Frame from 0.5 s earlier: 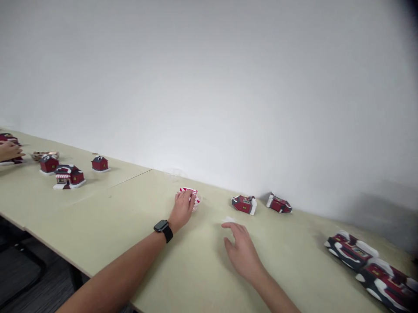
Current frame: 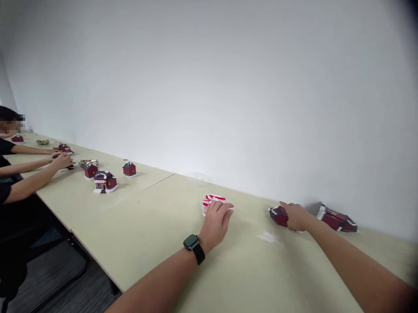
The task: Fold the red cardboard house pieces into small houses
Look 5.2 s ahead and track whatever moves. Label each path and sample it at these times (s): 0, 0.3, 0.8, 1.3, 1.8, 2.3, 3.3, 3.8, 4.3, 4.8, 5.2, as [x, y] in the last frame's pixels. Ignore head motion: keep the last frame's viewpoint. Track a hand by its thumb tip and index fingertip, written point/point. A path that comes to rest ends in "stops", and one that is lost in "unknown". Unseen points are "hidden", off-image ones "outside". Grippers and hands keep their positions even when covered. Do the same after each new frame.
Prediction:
small red house with snowy dark roof: [281, 217] [298, 229] [291, 218] [263, 262] [275, 269] [283, 261] [279, 255] [277, 254] [279, 258] [286, 272] [284, 279]
red and white striped awning piece: [230, 209] [229, 211] [235, 216] [237, 217] [239, 223] [254, 237] [259, 246] [256, 245] [257, 248] [264, 255] [263, 258]
left hand: [231, 211]/[235, 211] [228, 209]/[232, 213] [236, 219]/[237, 218] [238, 221]/[240, 217] [243, 229]/[245, 219] [265, 243]/[258, 245] [267, 248]/[252, 244] [267, 248]/[252, 245] [267, 249]/[250, 246] [269, 260]/[246, 252] [275, 265]/[268, 249]
right hand: [292, 226]/[279, 209] [297, 232]/[293, 219] [281, 217]/[290, 205] [255, 255]/[266, 234] [276, 270]/[276, 228] [278, 254]/[279, 240] [269, 251]/[275, 237] [269, 252]/[274, 237] [267, 257]/[271, 239] [267, 262]/[270, 243] [271, 263]/[266, 242]

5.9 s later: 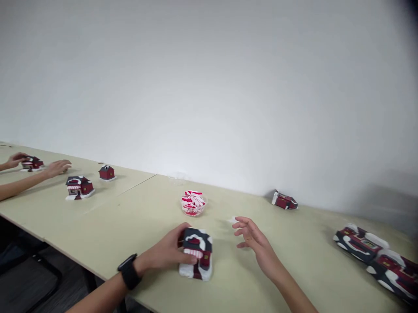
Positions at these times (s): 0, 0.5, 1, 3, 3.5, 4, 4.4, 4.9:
small red house with snowy dark roof: [196, 253] [111, 181] stops
small red house with snowy dark roof: [396, 277] [396, 277] [396, 277] [396, 277] [370, 272] [351, 268] [265, 255] [252, 258]
left hand: [197, 259]/[196, 234] [123, 207]/[119, 202] unknown

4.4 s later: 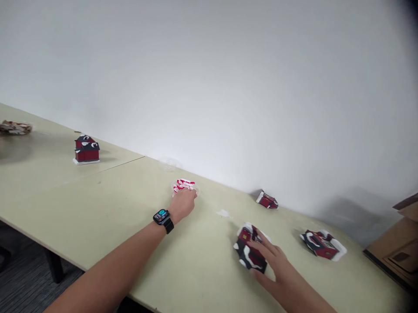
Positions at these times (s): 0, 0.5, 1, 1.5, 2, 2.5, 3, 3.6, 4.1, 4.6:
small red house with snowy dark roof: [252, 249] [240, 250] [243, 234] [251, 236] [231, 235] [242, 226] [238, 226] [238, 227] [237, 227] [232, 233]
red and white striped awning piece: hidden hidden hidden hidden [202, 193] [225, 220] [231, 231] [230, 224] [230, 224] [230, 228]
left hand: [193, 196]/[194, 199] [187, 192]/[184, 200] [185, 187]/[190, 189] [188, 188]/[196, 184] [208, 194]/[209, 195] [230, 212]/[221, 219] [242, 233]/[228, 231] [235, 220]/[227, 228] [234, 220]/[229, 228] [233, 227]/[228, 209]
right hand: [255, 268]/[247, 243] [238, 227]/[236, 225] [250, 225]/[248, 222] [251, 237]/[249, 216] [236, 241]/[239, 212] [236, 227]/[246, 229] [233, 229]/[241, 229] [231, 231]/[240, 231] [230, 232]/[240, 232] [230, 235]/[231, 223]

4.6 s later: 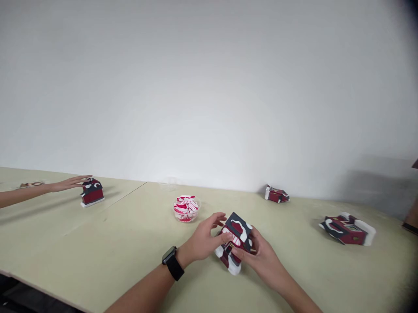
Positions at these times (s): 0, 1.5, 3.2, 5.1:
small red house with snowy dark roof: [235, 242] [236, 248] [42, 204] [42, 204]
red and white striped awning piece: [232, 237] [234, 244] [34, 205] [34, 205]
left hand: [233, 235]/[228, 217] [239, 244]/[236, 232] [107, 218]/[99, 210] [187, 203]/[191, 200]
right hand: [233, 245]/[235, 231] [235, 246]/[233, 228] [249, 229]/[244, 227] unknown

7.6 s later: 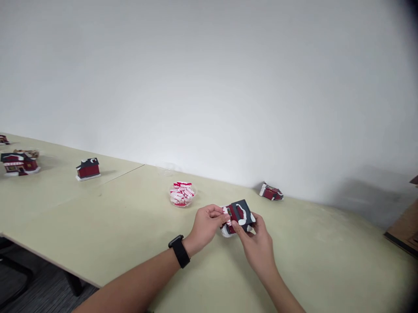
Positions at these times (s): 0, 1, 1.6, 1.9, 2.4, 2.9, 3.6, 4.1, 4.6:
small red house with snowy dark roof: [238, 218] [238, 222] [236, 231] [239, 234] [239, 236] [230, 243] [155, 245] [100, 187] [68, 159]
red and white striped awning piece: [227, 216] [229, 220] [233, 227] [235, 229] [236, 231] [228, 241] [148, 246] [94, 186] [62, 158]
left hand: [233, 215]/[225, 215] [237, 220]/[226, 227] [236, 227]/[235, 216] [239, 231]/[234, 218] [239, 231]/[231, 222] [229, 248]/[219, 225] [152, 245]/[154, 218] [98, 190]/[76, 180] [171, 194]/[172, 185]
right hand: [233, 220]/[243, 214] [230, 226]/[242, 216] [231, 230]/[230, 219] [233, 231]/[233, 219] [234, 230]/[231, 217] [247, 223]/[247, 205] [241, 222]/[238, 209] [241, 221]/[236, 213] [240, 221]/[234, 216]

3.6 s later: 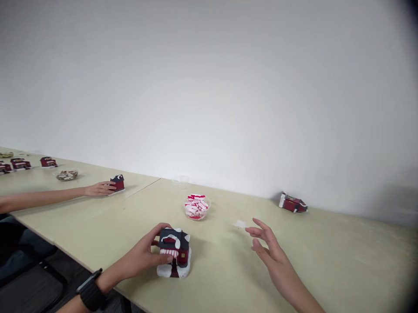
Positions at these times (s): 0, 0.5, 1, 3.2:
small red house with snowy dark roof: [174, 252] [127, 200] [105, 178] [105, 178]
red and white striped awning piece: [169, 252] [123, 200] [101, 177] [101, 177]
left hand: [171, 255]/[172, 229] [125, 203]/[108, 194] [187, 206]/[187, 197] unknown
right hand: [257, 235]/[254, 222] [257, 233]/[252, 226] [256, 234]/[250, 229] [271, 232]/[275, 237]

